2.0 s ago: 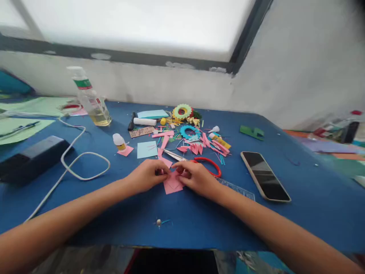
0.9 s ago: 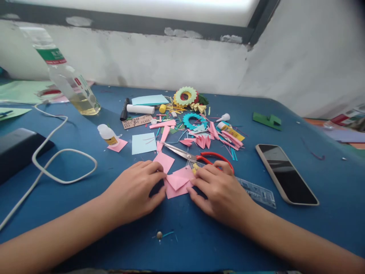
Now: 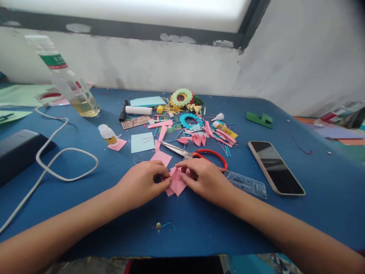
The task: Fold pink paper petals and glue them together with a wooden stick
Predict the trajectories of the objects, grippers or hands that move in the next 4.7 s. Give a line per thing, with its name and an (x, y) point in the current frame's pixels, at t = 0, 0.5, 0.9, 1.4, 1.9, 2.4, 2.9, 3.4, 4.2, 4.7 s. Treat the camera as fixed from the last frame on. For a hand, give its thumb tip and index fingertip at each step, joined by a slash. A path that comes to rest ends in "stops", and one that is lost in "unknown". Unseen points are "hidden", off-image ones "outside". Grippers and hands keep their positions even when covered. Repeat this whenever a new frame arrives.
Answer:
left hand: (169, 179)/(167, 187) (169, 177)/(171, 182) (165, 181)/(168, 183) (163, 184)/(167, 185) unknown
right hand: (182, 173)/(175, 168) (179, 177)/(176, 177) (181, 181)/(175, 181) (182, 183)/(175, 182) (182, 183)/(177, 182) (181, 182)/(177, 181) (182, 182)/(178, 182) (184, 181)/(180, 182) (187, 185)/(182, 187) (184, 183)/(186, 185)

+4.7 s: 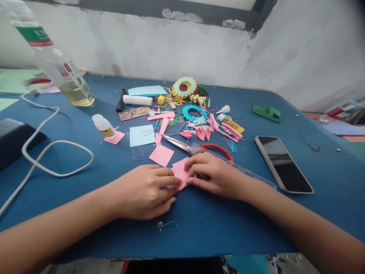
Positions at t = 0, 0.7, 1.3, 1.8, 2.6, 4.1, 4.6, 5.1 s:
left hand: (176, 197)/(182, 192) (176, 198)/(185, 192) (173, 201)/(180, 196) (174, 202)/(186, 193) (178, 206)/(187, 188) (183, 189)/(180, 182) (179, 179)/(182, 179) (175, 178)/(177, 179)
right hand: (188, 180)/(190, 182) (187, 176)/(191, 180) (186, 175)/(190, 180) (186, 176)/(190, 179) (185, 176)/(190, 180) (197, 185)/(199, 189) (190, 178)/(185, 177) (193, 179)/(186, 180)

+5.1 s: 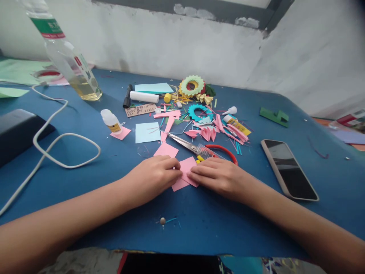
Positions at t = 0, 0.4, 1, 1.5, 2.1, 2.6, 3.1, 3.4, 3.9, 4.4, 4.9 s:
pink paper square: (186, 175) (185, 173) (186, 174) (185, 174) (186, 175) (186, 174) (187, 176) (191, 176) (191, 177) (196, 174) (185, 169)
left hand: (179, 176)/(181, 178) (179, 177)/(174, 179) (177, 179)/(174, 181) (176, 182)/(169, 182) (185, 194)/(186, 182) (181, 192)/(185, 185) (172, 185)/(179, 183) (179, 184)/(184, 179) (185, 189)/(180, 189) (193, 172)/(187, 175) (182, 164)/(182, 163)
right hand: (198, 178)/(190, 179) (197, 180)/(190, 178) (197, 179)/(190, 177) (196, 179)/(191, 178) (196, 179)/(191, 177) (194, 183)/(185, 175) (201, 178)/(195, 176) (199, 178)/(196, 175) (200, 193)/(195, 188) (199, 185)/(202, 185) (193, 174)/(191, 173)

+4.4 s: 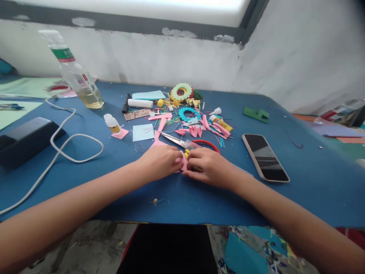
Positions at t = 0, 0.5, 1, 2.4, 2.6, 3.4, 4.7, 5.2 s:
pink paper square: (182, 164) (172, 159) (171, 169) (172, 171) (171, 171) (170, 171) (171, 168) (171, 165)
left hand: (180, 162)/(176, 165) (170, 154)/(170, 154) (169, 162)/(171, 165) (162, 170)/(168, 173) (162, 171)/(168, 175) (159, 174)/(155, 179) unknown
right hand: (184, 171)/(188, 172) (180, 163)/(178, 162) (174, 168)/(178, 171) (177, 169)/(171, 171) (179, 170)/(172, 172) (178, 171)/(174, 173) (181, 169)/(175, 169) (178, 173)/(174, 167)

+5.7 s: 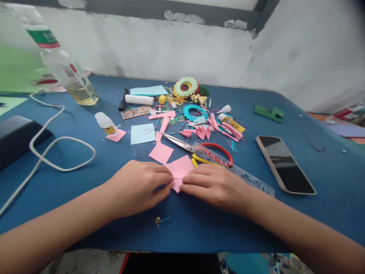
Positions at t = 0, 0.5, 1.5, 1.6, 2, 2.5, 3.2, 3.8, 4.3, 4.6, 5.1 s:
pink paper square: (177, 179) (176, 177) (174, 175) (173, 174) (173, 175) (174, 172) (173, 175) (173, 175) stops
left hand: (169, 184)/(173, 185) (163, 184)/(169, 190) (168, 183)/(171, 186) (168, 183)/(171, 185) (161, 180)/(172, 184) (161, 188)/(176, 185) unknown
right hand: (187, 189)/(181, 188) (189, 181)/(183, 184) (178, 173)/(184, 179) (178, 172)/(184, 179) (176, 174)/(182, 179) (177, 175)/(183, 178) (178, 173)/(184, 179) (178, 173)/(183, 179) (177, 173)/(183, 178) (177, 173)/(183, 178) (180, 174)/(181, 175)

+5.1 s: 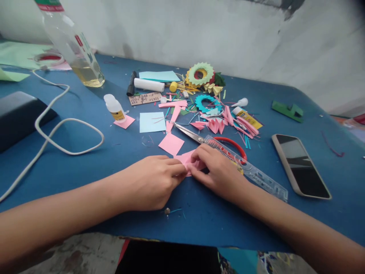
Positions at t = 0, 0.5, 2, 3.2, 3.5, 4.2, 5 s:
pink paper square: (185, 164) (190, 166) (192, 167) (187, 166) (187, 168) (191, 173) (190, 169)
left hand: (175, 183)/(181, 185) (178, 184)/(180, 185) (176, 189)/(187, 184) (191, 174)/(184, 163) (182, 170)/(178, 165) (180, 175)/(179, 178) (185, 167)/(185, 167)
right hand: (192, 166)/(192, 168) (199, 177)/(197, 177) (199, 178)/(192, 179) (194, 168)/(190, 162) (198, 166)/(196, 170) (204, 174)/(197, 180) (196, 168)/(189, 166)

